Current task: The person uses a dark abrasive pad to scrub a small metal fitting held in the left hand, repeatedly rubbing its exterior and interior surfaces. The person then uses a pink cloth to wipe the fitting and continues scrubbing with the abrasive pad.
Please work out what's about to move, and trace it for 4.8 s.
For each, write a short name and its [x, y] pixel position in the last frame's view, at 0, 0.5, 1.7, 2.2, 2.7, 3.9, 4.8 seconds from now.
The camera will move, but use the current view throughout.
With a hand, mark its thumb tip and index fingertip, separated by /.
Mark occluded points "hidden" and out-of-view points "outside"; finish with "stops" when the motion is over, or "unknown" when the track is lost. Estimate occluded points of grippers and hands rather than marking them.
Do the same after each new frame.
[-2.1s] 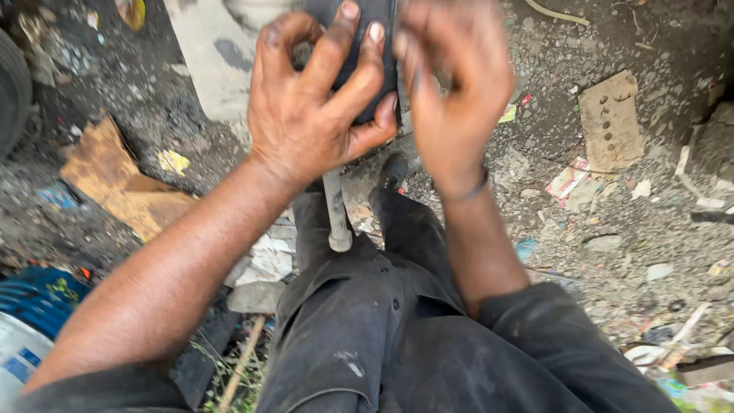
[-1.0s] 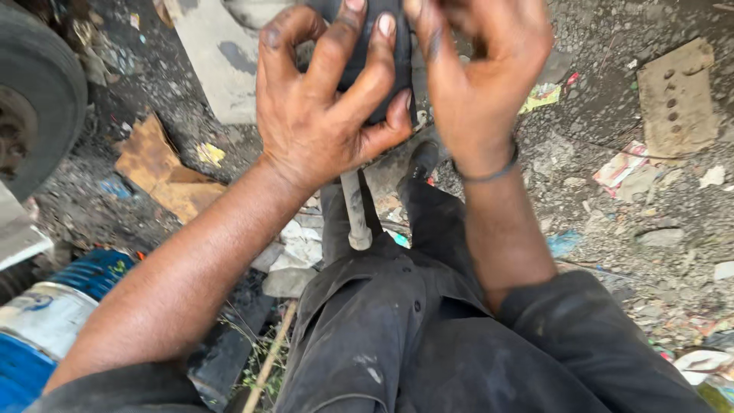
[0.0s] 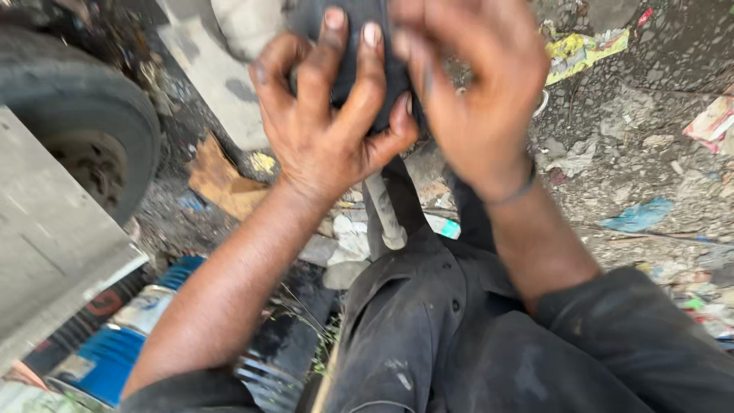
dark pad: [353, 60] [349, 46] [350, 27] [345, 35] [346, 45] [348, 54] [349, 30]
left hand: [383, 99]/[376, 33] [395, 88]/[372, 23] [388, 91]/[372, 25] [386, 94]/[370, 32] [395, 95]/[375, 34] [399, 94]/[377, 35] [397, 85]/[376, 22]
right hand: [400, 2]/outside [414, 11]/outside [428, 19]/outside [427, 44]/[422, 24] [423, 27]/[416, 2] [415, 21]/[408, 3] outside

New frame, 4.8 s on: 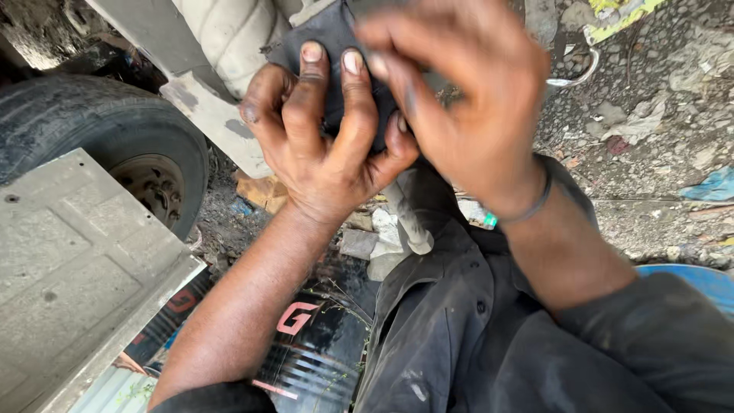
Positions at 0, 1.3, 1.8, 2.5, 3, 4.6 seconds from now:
dark pad: [333, 67] [334, 78] [356, 83] [374, 105] [374, 104] hidden
hollow threaded metal bolt: hidden hidden [536, 40] [523, 112] [502, 99] hidden
left hand: [392, 107]/[356, 56] [379, 124]/[356, 68] [368, 118]/[345, 60] [368, 120]/[357, 81] [367, 120]/[358, 94] unknown
right hand: [392, 30]/[377, 14] [372, 16]/[382, 9] [584, 66]/[565, 22] [568, 119]/[522, 98] [549, 97]/[508, 104] [435, 14]/[468, 29]

